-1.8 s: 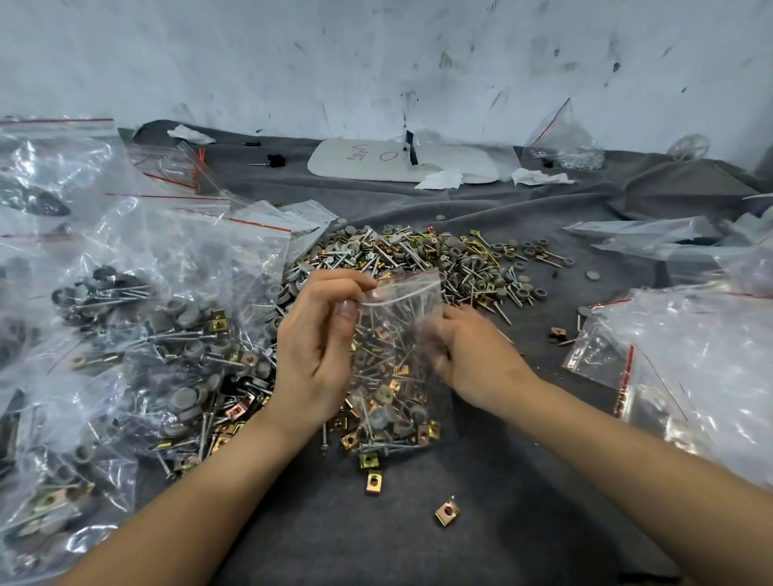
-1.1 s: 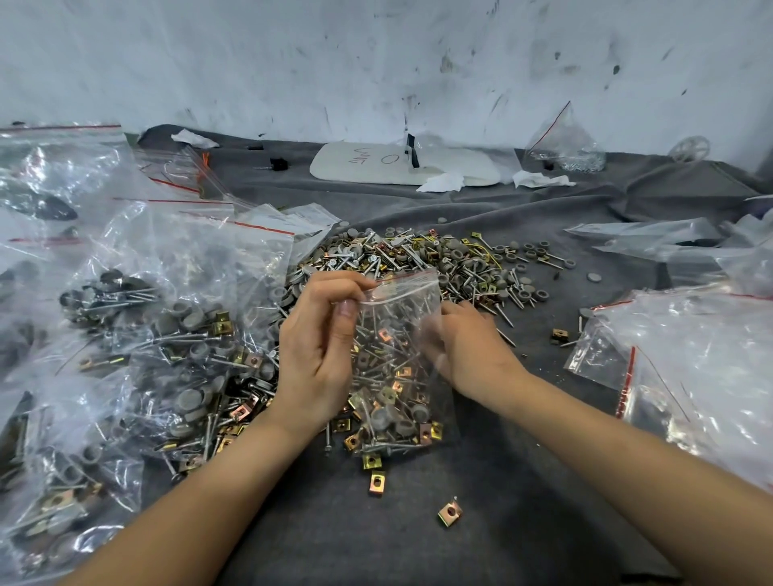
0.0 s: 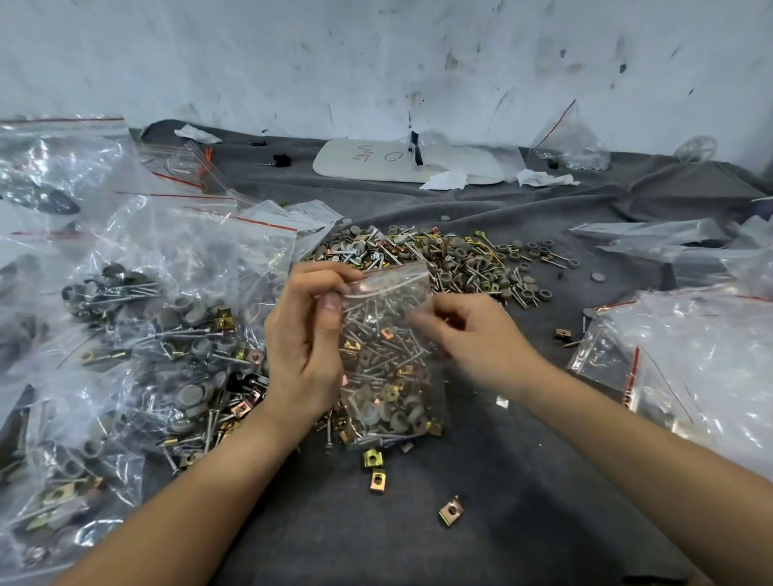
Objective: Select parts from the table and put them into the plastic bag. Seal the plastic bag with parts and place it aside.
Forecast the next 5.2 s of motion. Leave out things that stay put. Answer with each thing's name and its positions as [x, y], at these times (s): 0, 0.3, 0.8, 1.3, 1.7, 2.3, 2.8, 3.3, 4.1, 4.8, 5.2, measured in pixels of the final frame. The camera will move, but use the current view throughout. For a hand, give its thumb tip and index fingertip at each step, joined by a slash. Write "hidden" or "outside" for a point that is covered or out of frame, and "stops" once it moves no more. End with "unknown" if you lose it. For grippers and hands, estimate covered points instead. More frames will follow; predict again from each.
clear zip bag with screws and grey caps: [389, 355] [374, 355] [360, 345] [362, 348] [389, 362] [418, 340] [463, 355] [476, 364] [486, 374] stops
left hand: [332, 288]/[351, 280] [318, 284]/[337, 272] [293, 276]/[313, 264] [301, 279]/[320, 266] [352, 298]/[363, 299] [380, 274]/[391, 244] [457, 302]/[445, 204] [481, 308]/[481, 226] [481, 317]/[468, 328] [482, 319]/[473, 327] [498, 320]/[484, 328]
right hand: [412, 316]/[403, 328] [367, 361]/[357, 339] [442, 329]/[446, 331] [410, 340]/[402, 329] [416, 238]/[416, 220] [467, 296]/[462, 259] [513, 305]/[517, 299] [480, 320]/[485, 314] [483, 337]/[482, 325] [481, 335]/[491, 328] [480, 334]/[492, 329]

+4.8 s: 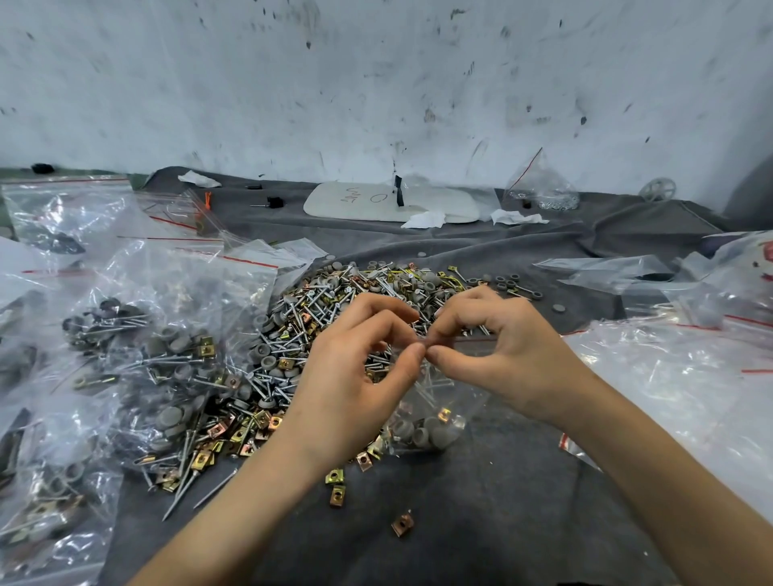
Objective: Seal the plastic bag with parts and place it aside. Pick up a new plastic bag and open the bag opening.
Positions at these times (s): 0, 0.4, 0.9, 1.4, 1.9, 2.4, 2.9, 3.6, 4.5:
clear zip bag with screws and grey caps: [432, 396] [429, 395] [417, 398] [411, 397] [407, 397] [408, 403] [333, 308] [184, 262] [184, 262]
left hand: [421, 345]/[415, 352] [429, 345]/[424, 353] [420, 348]/[413, 357] [420, 347]/[406, 363] [410, 355]/[396, 369] [406, 358]/[375, 393] [290, 226]/[303, 260] [404, 334]/[418, 282] [468, 375]/[456, 315]
right hand: [422, 359]/[425, 352] [421, 358]/[425, 353] [422, 361]/[422, 355] [427, 357]/[426, 351] [433, 355]/[434, 355] [434, 358]/[438, 361] [470, 350]/[466, 362] [526, 357]/[535, 359] [546, 287]/[536, 285]

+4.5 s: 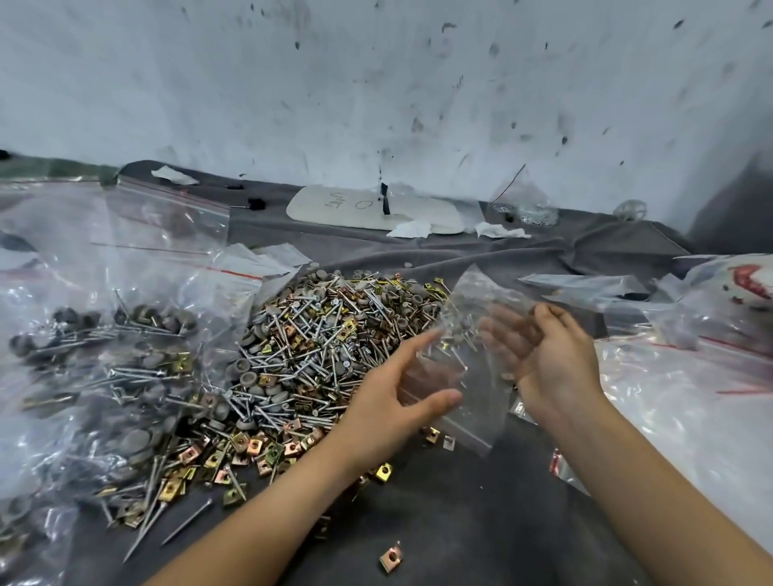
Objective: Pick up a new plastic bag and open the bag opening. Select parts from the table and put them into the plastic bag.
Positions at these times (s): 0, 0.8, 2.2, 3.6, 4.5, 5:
clear zip bag: [469, 360] [447, 393] [459, 376] [442, 375] [450, 487] [435, 474]
brass clip nut: hidden hidden hidden hidden [455, 335] [415, 434]
left hand: [461, 395]/[448, 331] [439, 385]/[439, 342] [405, 364]/[423, 364] [377, 338]/[384, 351] [415, 392]/[418, 418] [396, 369]/[399, 392]
right hand: [537, 304]/[529, 302] [433, 357]/[448, 365] [465, 327]/[460, 356] [479, 359]/[467, 357] [454, 351]/[460, 338] [450, 349]/[442, 350]

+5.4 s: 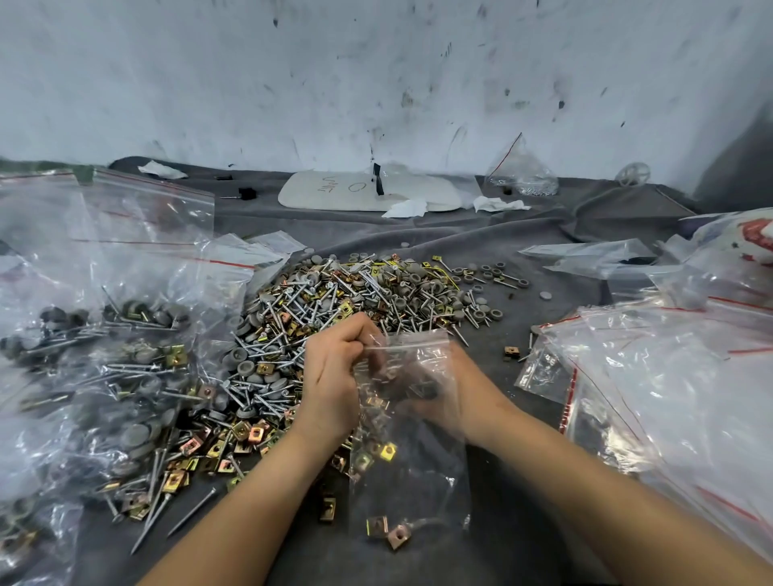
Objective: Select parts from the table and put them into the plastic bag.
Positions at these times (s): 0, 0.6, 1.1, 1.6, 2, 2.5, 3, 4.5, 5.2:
clear zip bag: [408, 437] [414, 432] [424, 456] [403, 420] [398, 420] [424, 458] [413, 424] [411, 429] [411, 438]
brass clip nut: [377, 527] [379, 526] [388, 549] [370, 504] [362, 501] [377, 540] [382, 513] [375, 515] [374, 515]
brass clip nut: hidden hidden hidden [387, 505] [379, 503] [396, 542] [399, 511] stops
yellow brass clip nut: hidden hidden hidden hidden hidden [440, 323] [412, 499] stops
brass clip nut: hidden hidden hidden hidden hidden hidden hidden [449, 307] [418, 334]
left hand: [366, 341]/[379, 366] [359, 341]/[379, 364] [392, 352]/[396, 373] [343, 333]/[357, 344] [343, 333]/[358, 345] [388, 350]/[394, 373] [361, 332]/[371, 352] [387, 329]/[401, 321] [414, 339]/[412, 328]
right hand: [390, 407]/[392, 365] [403, 389]/[394, 362] [412, 351]/[418, 347] [409, 399]/[408, 396] [372, 434]/[371, 411] [440, 330]/[447, 319] [449, 332]/[428, 327] [454, 306]/[447, 291] [414, 347]/[417, 330]

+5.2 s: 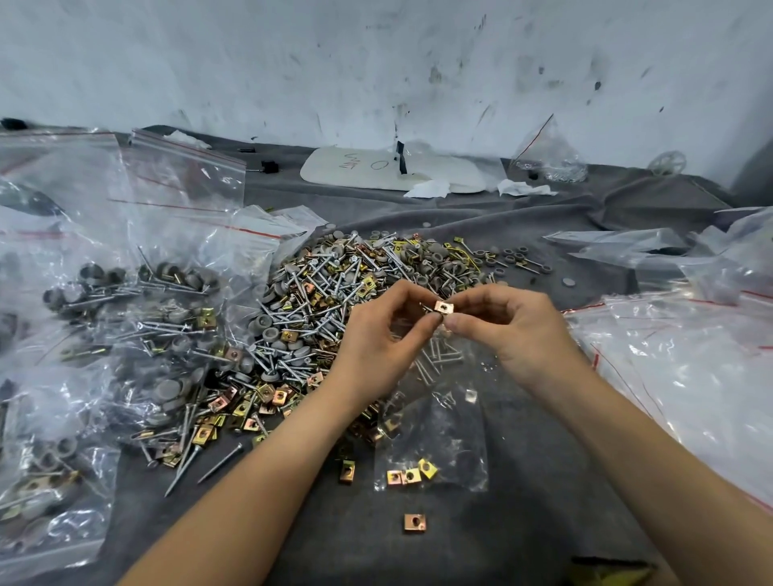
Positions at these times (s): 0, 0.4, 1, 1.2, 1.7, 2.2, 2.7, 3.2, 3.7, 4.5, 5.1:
clear zip bag: [432, 408] [436, 413] [437, 418] [439, 417] [440, 417] [438, 420] [444, 413] [446, 423] [446, 432] [444, 455] [439, 448]
brass clip nut: [394, 477] [396, 479] [395, 480] [398, 480] [397, 480] [396, 483] [406, 475] [401, 482] [397, 489] [377, 500] [375, 499]
brass clip nut: [412, 476] [414, 480] [412, 481] [415, 481] [414, 481] [413, 484] [423, 475] [419, 485] [414, 492] [393, 509] [391, 506]
yellow brass clip nut: [428, 468] [431, 474] [429, 475] [430, 474] [431, 474] [430, 477] [437, 468] [436, 479] [432, 488] [411, 507] [409, 503]
brass clip nut: [444, 308] [447, 311] [452, 321] [453, 324] [451, 326] [453, 330] [453, 329] [453, 327] [449, 328] [455, 345] [458, 349]
left hand: [439, 314]/[438, 302] [437, 316]/[444, 307] [445, 325]/[445, 320] [444, 329]/[448, 322] [443, 329]/[447, 325] [444, 333]/[446, 327] [445, 333]/[452, 319] [445, 329]/[451, 317] [447, 332]/[448, 315] [447, 351]/[460, 340] [449, 356]/[463, 348]
right hand: [439, 322]/[445, 304] [443, 327]/[446, 309] [446, 335]/[455, 322] [451, 338]/[454, 328] [452, 339]/[451, 329] [453, 342]/[451, 333] [452, 340]/[450, 331] [451, 339]/[450, 328] [447, 340]/[447, 328] [457, 358]/[463, 344] [472, 357]/[463, 349]

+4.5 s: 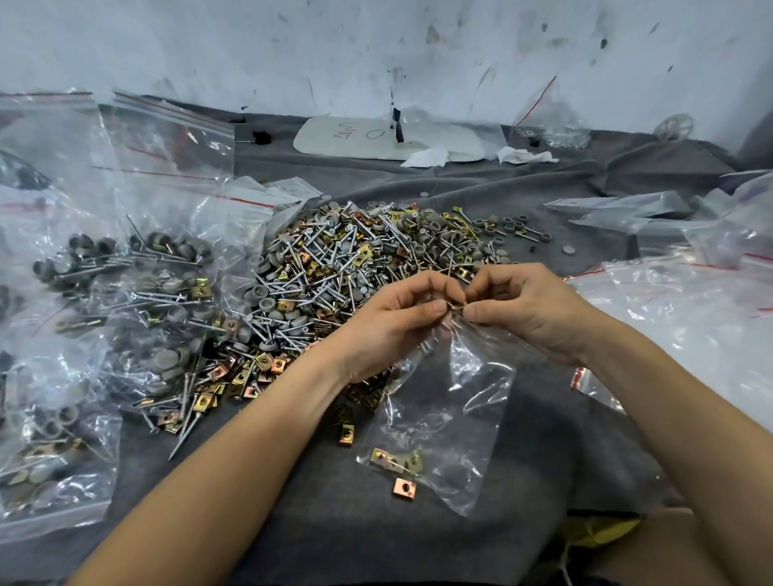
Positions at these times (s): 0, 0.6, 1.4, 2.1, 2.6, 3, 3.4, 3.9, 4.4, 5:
clear zip bag: [444, 413] [440, 407] [473, 362] [479, 367] [473, 353] [466, 339] [462, 319] [471, 325] [445, 283] [436, 275]
brass clip nut: [379, 457] [378, 456] [443, 434] [447, 440] [454, 410] [451, 411] [454, 394] [457, 383] hidden hidden
brass clip nut: [395, 465] [394, 463] [459, 432] [463, 438] [469, 406] [465, 406] [464, 386] [466, 374] hidden hidden
yellow brass clip nut: [413, 463] [411, 459] [473, 423] [476, 428] [480, 398] [474, 396] [472, 372] [474, 362] hidden hidden
left hand: [447, 313]/[460, 302] [449, 318]/[463, 310] [435, 285]/[440, 276] [449, 303]/[457, 273] [451, 297]/[460, 292] [435, 275]/[446, 268] [431, 269]/[436, 245] [454, 275]/[460, 273] [422, 253]/[421, 231] [406, 242]/[407, 223]
right hand: [458, 320]/[463, 306] [472, 318]/[464, 311] [495, 243]/[504, 254] [467, 256]/[470, 259] [470, 271]/[464, 268] [560, 242]/[533, 236] [537, 221]/[547, 203] [465, 247]/[467, 215] [535, 303]/[527, 290] [492, 292]/[504, 293]

